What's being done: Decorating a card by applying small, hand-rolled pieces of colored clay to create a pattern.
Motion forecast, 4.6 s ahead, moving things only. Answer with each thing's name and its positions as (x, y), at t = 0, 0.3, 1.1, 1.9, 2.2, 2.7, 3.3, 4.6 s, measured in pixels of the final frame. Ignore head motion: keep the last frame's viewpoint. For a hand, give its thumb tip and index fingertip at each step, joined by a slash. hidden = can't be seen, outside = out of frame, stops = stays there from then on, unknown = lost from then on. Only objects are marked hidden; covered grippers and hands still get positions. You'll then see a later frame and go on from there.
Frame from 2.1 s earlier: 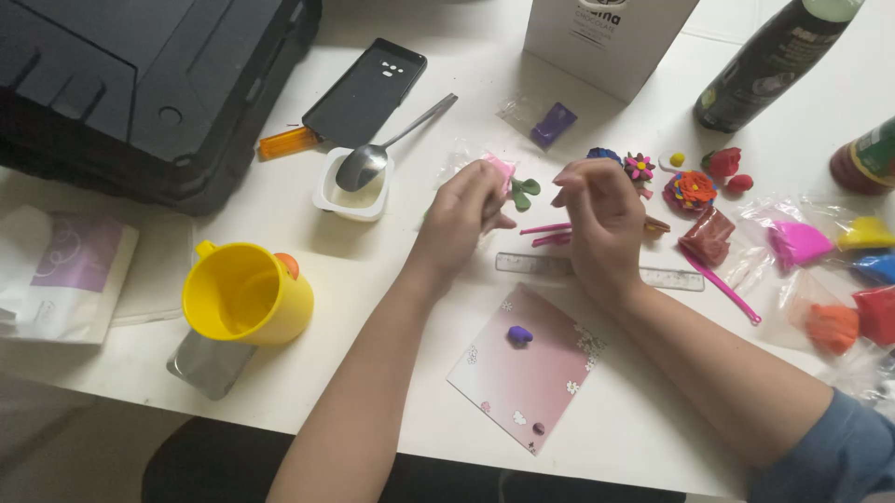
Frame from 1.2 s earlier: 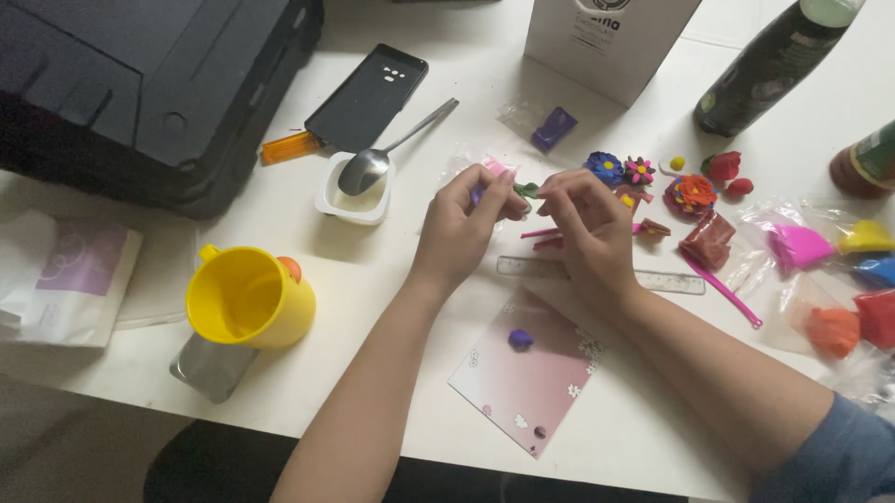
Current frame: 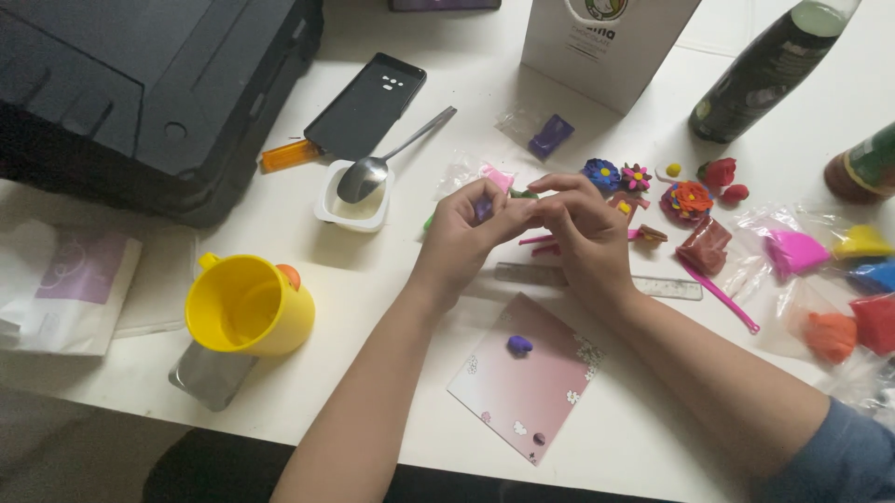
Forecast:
purple clay lump: (482, 208) (472, 210) (463, 206) (470, 207) (470, 203) (473, 205) hidden hidden
left hand: (527, 205)/(501, 219) (522, 211)/(480, 222) (509, 191)/(477, 219) (513, 201)/(477, 222) (510, 199)/(476, 217) (513, 196)/(484, 223) (521, 217)/(503, 196) (516, 209)/(499, 197)
right hand: (548, 208)/(530, 211) (535, 214)/(530, 202) (531, 212)/(529, 210) (543, 201)/(525, 191) (534, 211)/(523, 201) (527, 216)/(521, 214) (541, 226)/(519, 201) (542, 216)/(527, 205)

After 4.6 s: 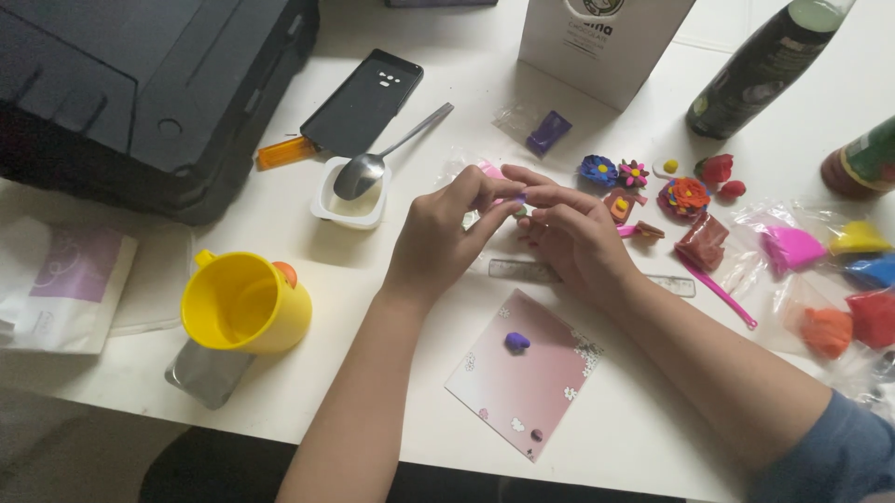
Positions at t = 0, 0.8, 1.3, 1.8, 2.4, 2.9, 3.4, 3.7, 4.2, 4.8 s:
left hand: (513, 205)/(495, 193) (511, 201)/(491, 195) (506, 198)/(494, 194) (509, 199)/(486, 197) (511, 205)/(485, 202) (510, 203)/(486, 203) (502, 200)/(486, 196) (503, 203)/(492, 194) (502, 201)/(481, 202) (492, 198)/(483, 203)

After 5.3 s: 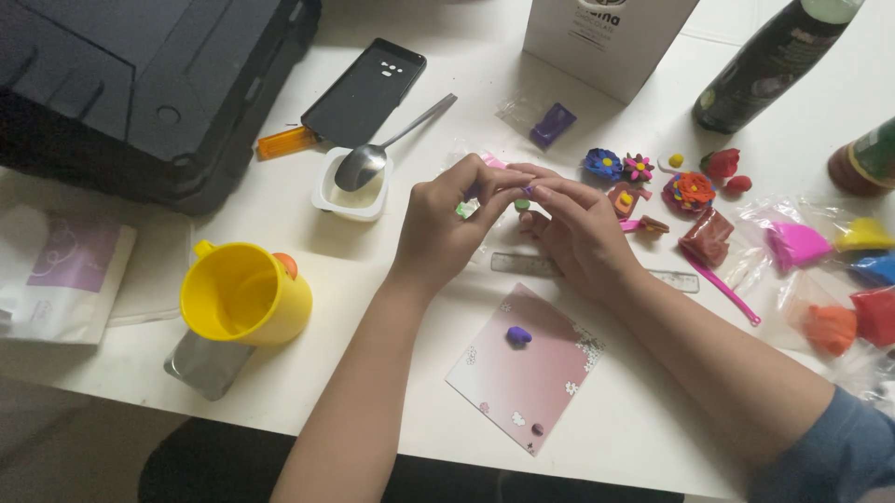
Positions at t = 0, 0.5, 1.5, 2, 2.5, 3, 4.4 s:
purple clay lump: hidden hidden hidden hidden hidden (463, 183) (608, 272)
small purple clay petal: (529, 189) hidden hidden (528, 192) (529, 192) (574, 331) (573, 335)
left hand: (516, 191)/(489, 194) (523, 198)/(494, 194) (520, 199)/(508, 190) (514, 195)/(509, 187) (518, 195)/(505, 187) (475, 182)/(484, 183) (610, 288)/(629, 282)
right hand: (541, 190)/(520, 184) (543, 192)/(525, 188) (541, 194)/(526, 190) (550, 189)/(529, 185) (543, 197)/(533, 198) (586, 332)/(574, 324) (613, 285)/(621, 271)

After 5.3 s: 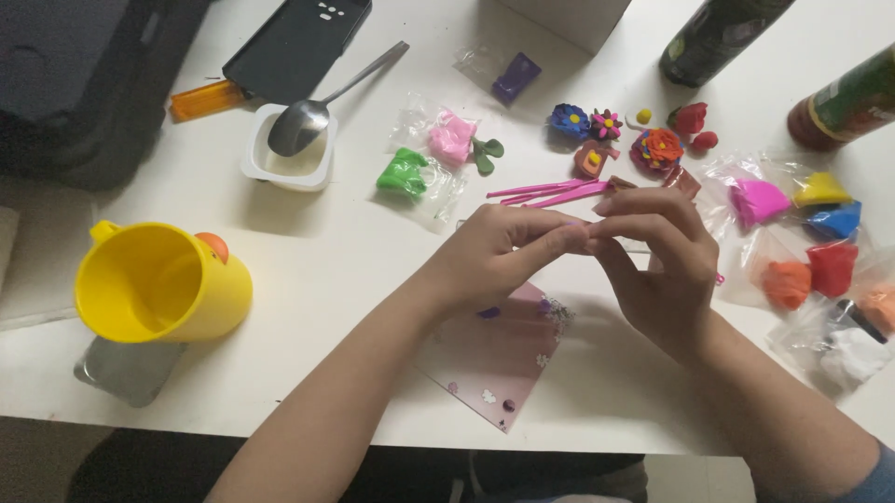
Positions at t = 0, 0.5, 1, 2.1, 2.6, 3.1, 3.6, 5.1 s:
purple clay lump: (574, 229) (570, 223) (545, 197) (569, 226) hidden hidden hidden (550, 203)
left hand: (576, 241)/(594, 241) (579, 237)/(592, 244) (557, 209)/(568, 202) (575, 241)/(590, 244) (562, 210)/(567, 226) stops
right hand: (587, 234)/(602, 227) (586, 233)/(601, 229) (614, 223)/(607, 231) (586, 231)/(597, 230) (627, 213)/(616, 211) (597, 236)/(604, 219) (621, 220)/(622, 216) (592, 241)/(607, 225)

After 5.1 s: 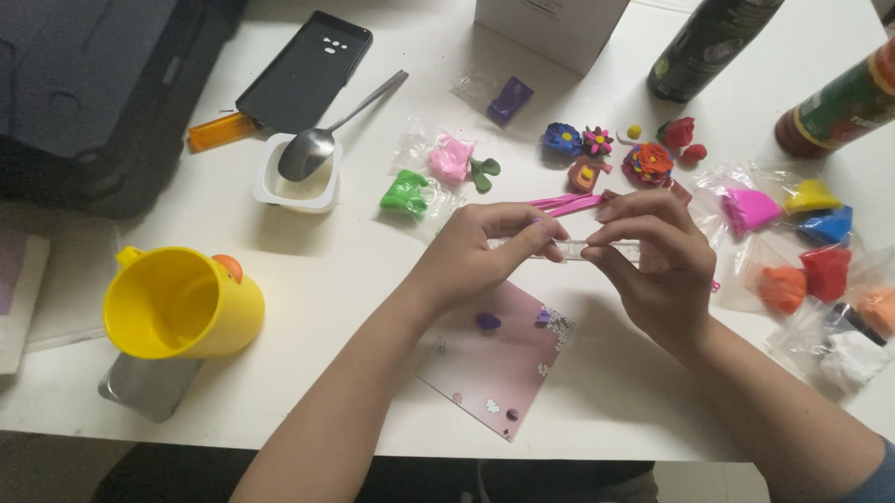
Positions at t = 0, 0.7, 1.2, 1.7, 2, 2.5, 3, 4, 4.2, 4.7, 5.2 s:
purple clay lump: (540, 219) (539, 219) (542, 221) (533, 216) (528, 213) (548, 233) (560, 227) hidden hidden hidden hidden
small purple clay petal: hidden hidden hidden (574, 209) (567, 228) (584, 221) (602, 214) (597, 193) hidden hidden hidden
left hand: (551, 227)/(562, 241) (551, 227)/(562, 241) (551, 227)/(568, 224) (535, 207)/(551, 218) (548, 219)/(544, 220) (558, 244)/(543, 239) (553, 234)/(546, 231) (543, 219)/(556, 218) (536, 207)/(541, 225) (525, 188)/(511, 237) (528, 190)/(517, 230)
right hand: (581, 254)/(594, 238) (584, 246)/(596, 241) (595, 239)/(600, 237) (604, 223)/(581, 214) (573, 244)/(573, 231) (568, 246)/(566, 224) (602, 224)/(603, 212) (613, 213)/(599, 195) (599, 231)/(595, 218) (598, 225)/(589, 212) (612, 208)/(600, 210)

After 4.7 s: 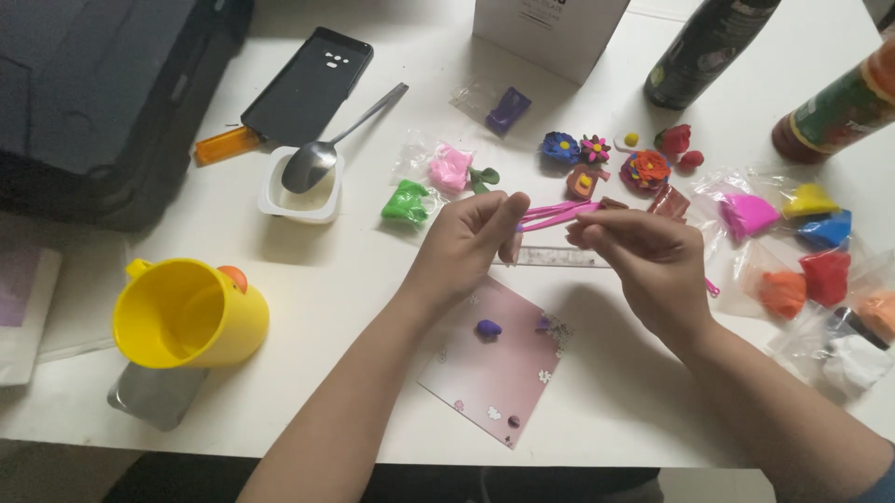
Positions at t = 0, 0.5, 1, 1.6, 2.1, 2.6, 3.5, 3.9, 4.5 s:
small purple clay petal: hidden hidden (568, 248) hidden hidden hidden (588, 242) (596, 306) (622, 314)
left hand: (520, 200)/(508, 247) (523, 202)/(514, 241) (522, 203)/(514, 242) (521, 202)/(515, 241) (520, 201)/(514, 241) (521, 201)/(515, 241) (528, 226)/(548, 246) (570, 278)/(567, 322) (601, 346)/(592, 312)
right hand: (593, 235)/(584, 222) (606, 217)/(595, 219) (583, 247)/(580, 237) (584, 242)/(574, 224) (593, 238)/(588, 231) (590, 245)/(590, 250) (588, 245)/(580, 223) (586, 318)/(593, 268) (614, 313)/(577, 275)

